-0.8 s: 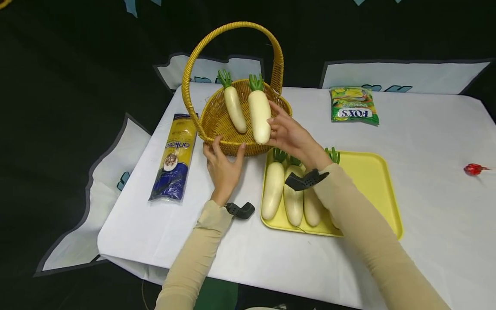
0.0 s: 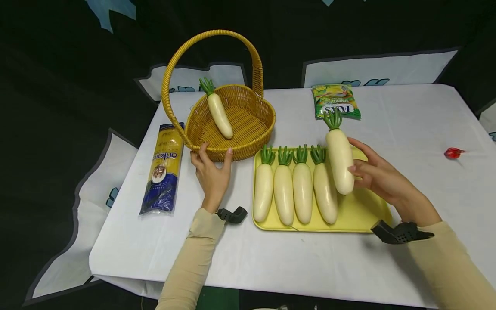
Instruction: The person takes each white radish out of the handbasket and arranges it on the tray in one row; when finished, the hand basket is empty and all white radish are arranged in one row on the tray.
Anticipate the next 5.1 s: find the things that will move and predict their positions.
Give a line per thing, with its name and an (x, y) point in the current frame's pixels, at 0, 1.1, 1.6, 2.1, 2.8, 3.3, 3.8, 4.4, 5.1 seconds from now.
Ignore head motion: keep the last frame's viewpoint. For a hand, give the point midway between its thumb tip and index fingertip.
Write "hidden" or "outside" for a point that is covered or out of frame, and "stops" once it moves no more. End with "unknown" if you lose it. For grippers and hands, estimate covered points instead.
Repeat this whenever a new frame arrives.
white radish with green top: (339, 158) (344, 189) stops
right hand: (340, 153) (339, 179) (339, 172) (330, 165) (271, 120) (226, 106) (211, 109) (214, 124) (213, 126)

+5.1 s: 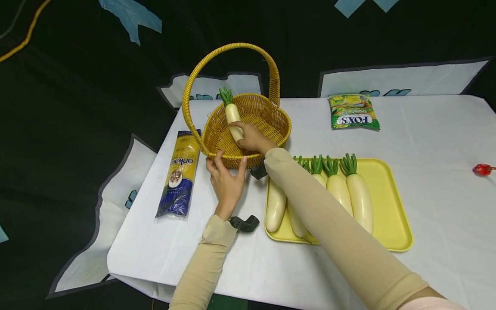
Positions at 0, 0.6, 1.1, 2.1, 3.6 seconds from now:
white radish with green top: (234, 121) (236, 118) (245, 113) (365, 160) (385, 202)
right hand: (229, 133) (228, 127) (239, 119) (365, 164) (374, 210)

